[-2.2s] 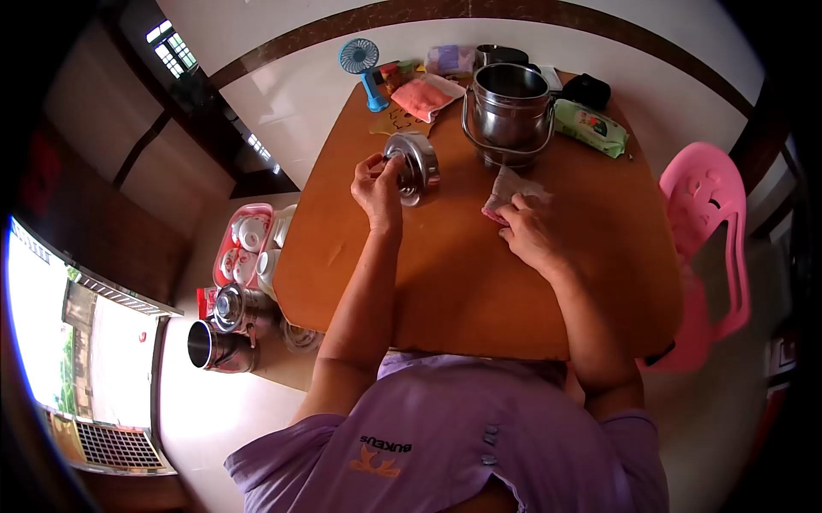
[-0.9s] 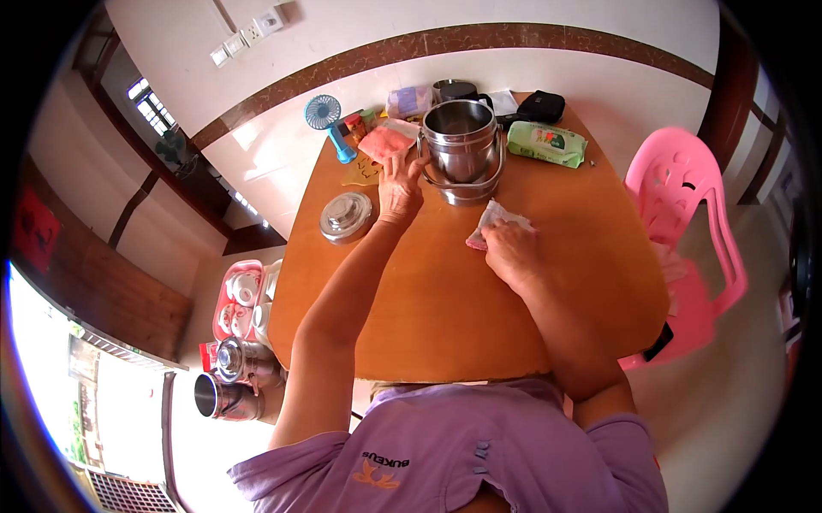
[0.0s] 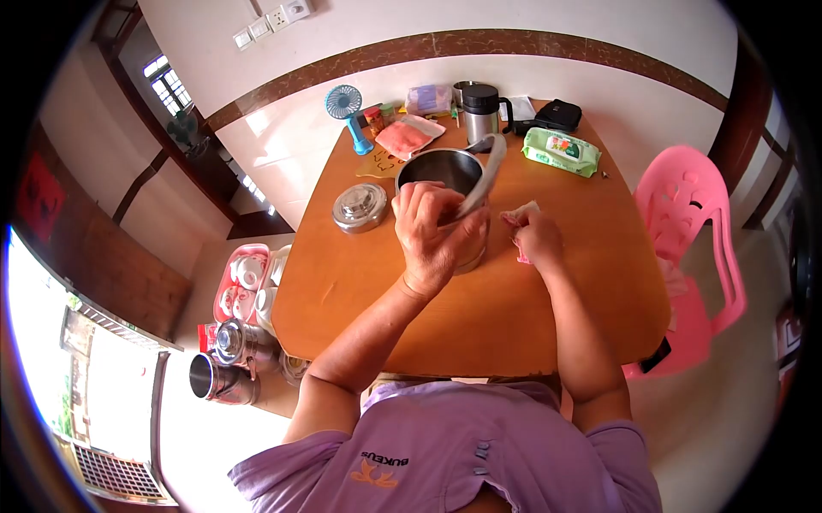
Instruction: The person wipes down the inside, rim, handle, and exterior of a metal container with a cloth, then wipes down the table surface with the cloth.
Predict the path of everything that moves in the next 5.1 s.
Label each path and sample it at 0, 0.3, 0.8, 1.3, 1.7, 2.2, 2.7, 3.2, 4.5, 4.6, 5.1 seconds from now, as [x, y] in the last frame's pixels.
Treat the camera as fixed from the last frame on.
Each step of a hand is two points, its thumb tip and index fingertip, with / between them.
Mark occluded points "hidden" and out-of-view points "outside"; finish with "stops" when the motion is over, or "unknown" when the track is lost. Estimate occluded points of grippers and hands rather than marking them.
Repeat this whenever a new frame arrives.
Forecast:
steel container with bail handle: [446, 205] [440, 210] [444, 216] [436, 228] [444, 223] [449, 223] [444, 221] [449, 213] [462, 205] stops
pink and white cloth: [523, 224] [516, 229] [528, 186] [380, 197] [399, 158] [388, 193] [386, 186] [392, 178] [515, 157] [498, 142] [459, 106]
left hand: [480, 216]/[459, 204] [460, 229]/[436, 217] [425, 196]/[412, 193] [429, 211]/[411, 185] [426, 219]/[416, 204] [433, 228]/[422, 185] [428, 221]/[401, 169] [433, 225]/[402, 168] [435, 202]/[425, 192] stops
right hand: [516, 226]/[515, 226] [509, 214]/[508, 213] [548, 175]/[543, 155] [403, 199]/[389, 181] [425, 160]/[416, 144] [411, 194]/[393, 183] [415, 218]/[403, 212] [423, 179]/[399, 177] [515, 174]/[506, 176] [512, 166]/[504, 148] [466, 120]/[467, 114]

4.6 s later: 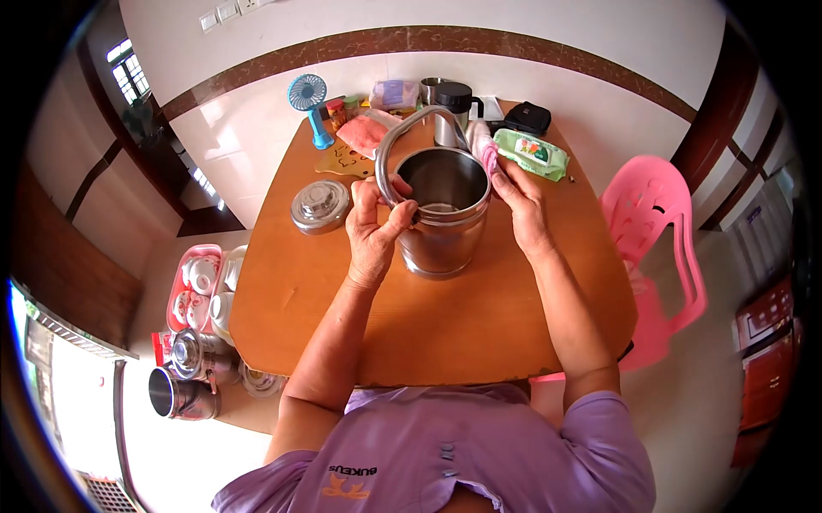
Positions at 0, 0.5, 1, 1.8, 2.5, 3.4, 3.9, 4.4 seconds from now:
steel container with bail handle: [442, 210] [439, 214] [429, 224] [441, 218] [453, 225] [457, 226] [458, 225] [450, 232]
pink and white cloth: [483, 146] [446, 105] [360, 172] [466, 128] [518, 173] [514, 214] [421, 245] [415, 185]
left hand: [414, 208]/[402, 196] [413, 208]/[405, 194] [405, 209]/[402, 192] [408, 206]/[402, 180] [388, 201]/[402, 216] [453, 254]/[411, 182] [442, 246]/[416, 184] [453, 263]/[418, 192]
right hand: [497, 171]/[488, 152] [452, 120]/[452, 114] [385, 186]/[363, 177] [467, 143]/[460, 137] [536, 186]/[516, 174] [521, 202]/[516, 187] [431, 233]/[434, 230] [411, 164]/[420, 157]

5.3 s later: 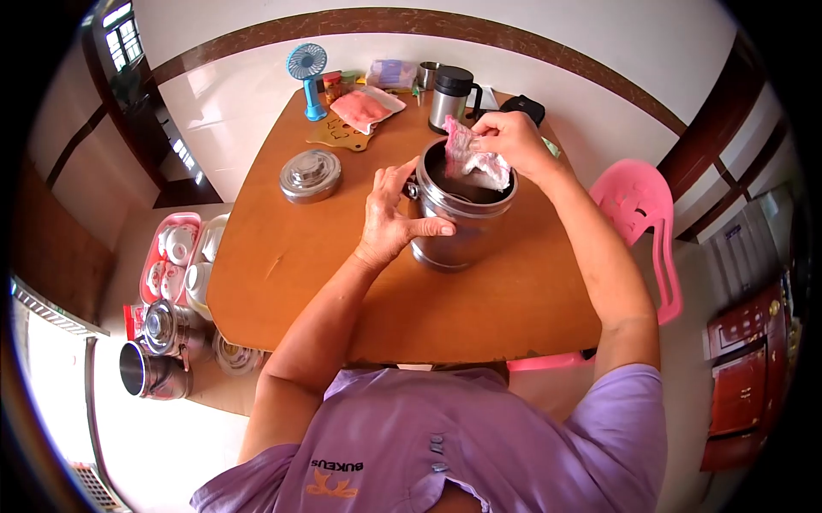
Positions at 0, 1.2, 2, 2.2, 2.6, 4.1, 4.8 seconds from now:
steel container with bail handle: [461, 205] [460, 186] [450, 180] [446, 179] stops
pink and white cloth: [473, 156] [477, 215] [488, 205] stops
left hand: [455, 235]/[422, 162] [443, 203]/[423, 163] [455, 211]/[411, 160] [450, 211]/[410, 159] [446, 209]/[409, 159] [430, 193]/[411, 169] [423, 155]/[385, 180]
right hand: [475, 145]/[476, 138] [487, 220]/[499, 212] [491, 194]/[490, 185] [486, 200]/[485, 185] [488, 202]/[484, 188] [484, 201]/[482, 190] [488, 201]/[482, 197]

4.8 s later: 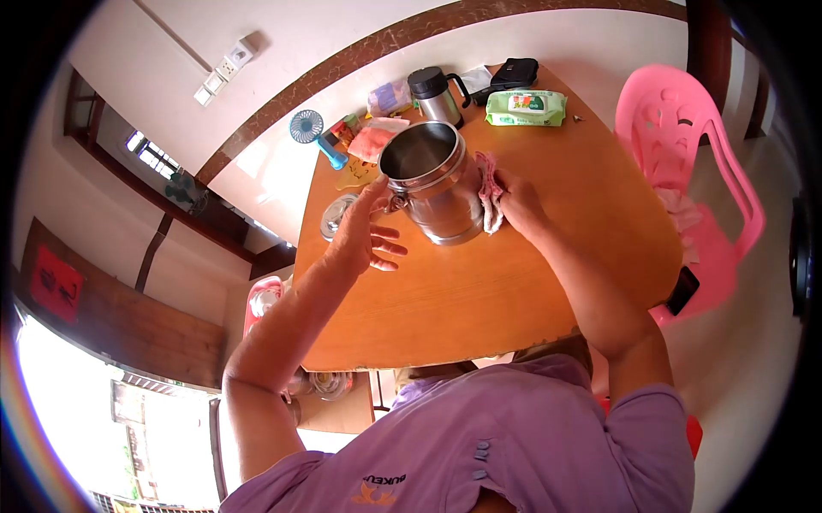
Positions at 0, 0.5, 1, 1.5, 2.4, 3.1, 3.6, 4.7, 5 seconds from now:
steel container with bail handle: [433, 182] [435, 185] [430, 208] [442, 229] [431, 225] [422, 225] [431, 206] [438, 222] [438, 224]
pink and white cloth: [489, 191] [484, 176] [466, 183] [446, 196] [434, 206] [439, 201] [446, 189] [382, 197] [394, 185]
left hand: [380, 177]/[383, 204] [395, 184]/[406, 194] [408, 218]/[403, 191] [409, 210]/[407, 203] [399, 210]/[406, 200] [369, 207]/[373, 208] [437, 225]/[404, 201] [393, 214]/[386, 200] [393, 212]/[387, 194]
right hand: [489, 184]/[483, 182] [488, 172]/[483, 168] [481, 174]/[475, 155] [454, 187]/[445, 165] [434, 205]/[428, 178] [443, 202]/[440, 177] [452, 192]/[451, 165] [389, 197]/[386, 184] [386, 177]/[396, 176]

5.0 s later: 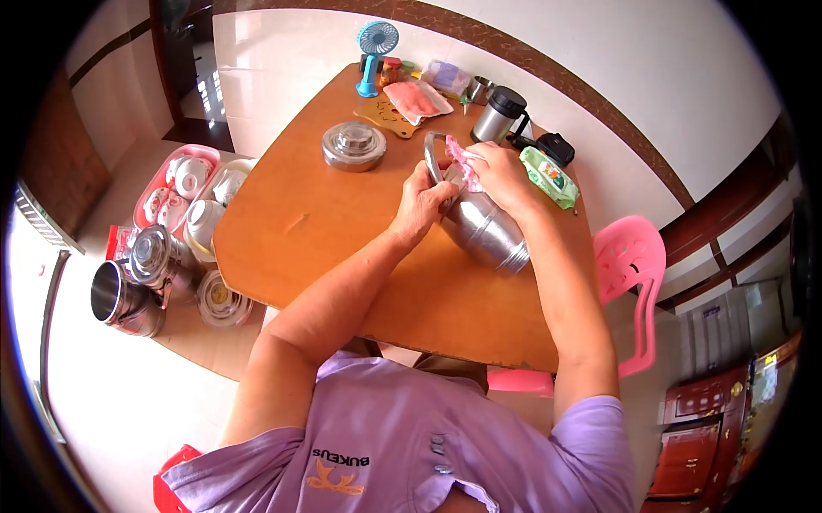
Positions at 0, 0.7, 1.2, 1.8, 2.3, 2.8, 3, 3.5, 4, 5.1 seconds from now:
steel container with bail handle: [483, 224] [487, 225] [494, 233] [499, 241] [511, 246] [503, 213] [495, 214] [502, 220] [502, 223] [514, 212]
pink and white cloth: [464, 164] [450, 134] [478, 159] [479, 184] [498, 189] [476, 182] [512, 192] [540, 221] [540, 218] [550, 180]
left hand: [455, 187]/[450, 166] [467, 198]/[464, 180] [461, 196]/[461, 200] [471, 220]/[474, 206] [486, 237]/[486, 217] [471, 215]/[469, 196] [469, 215]/[466, 197] [470, 218]/[466, 198] [472, 219]/[468, 198] [496, 256]/[493, 236]
right hand: [469, 154]/[467, 157] [460, 134]/[460, 137] [494, 151]/[488, 145] [488, 179]/[478, 168] [503, 181]/[505, 197] [480, 214]/[480, 185] [511, 201]/[525, 187] [550, 205]/[531, 209] [548, 209]/[536, 212] [567, 176]/[553, 178]

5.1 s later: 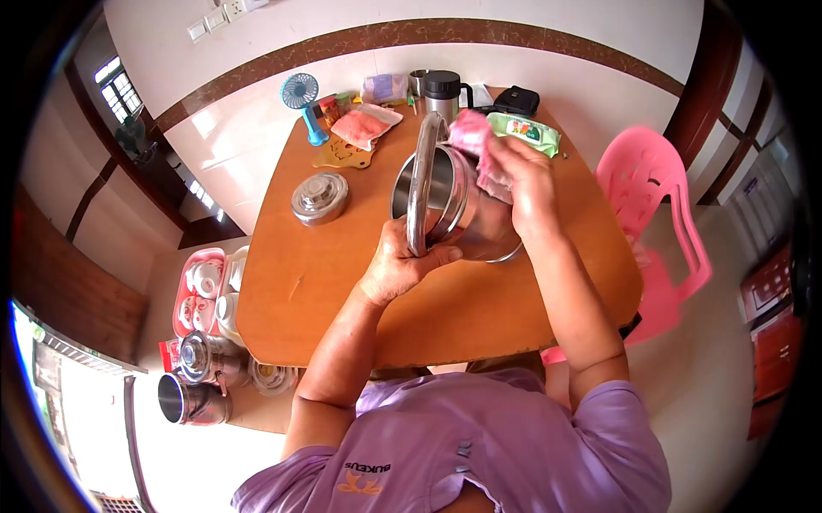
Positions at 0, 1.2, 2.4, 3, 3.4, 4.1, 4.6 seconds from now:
steel container with bail handle: [459, 203] [487, 221] [466, 212] [474, 202] [467, 204] stops
pink and white cloth: [480, 151] [459, 138] [459, 170] [461, 201] [501, 170] [515, 181] [513, 176]
left hand: [457, 254]/[448, 236] [468, 272]/[475, 248] [451, 248]/[444, 221] [443, 233]/[430, 218] [429, 226]/[422, 203] [427, 219]/[420, 198] [417, 202]/[415, 188]
right hand: [495, 138]/[483, 147] [467, 147]/[444, 136] [467, 173]/[469, 152] [468, 235]/[461, 200] [515, 162]/[497, 161] [522, 169]/[502, 183] [519, 168]/[503, 176]

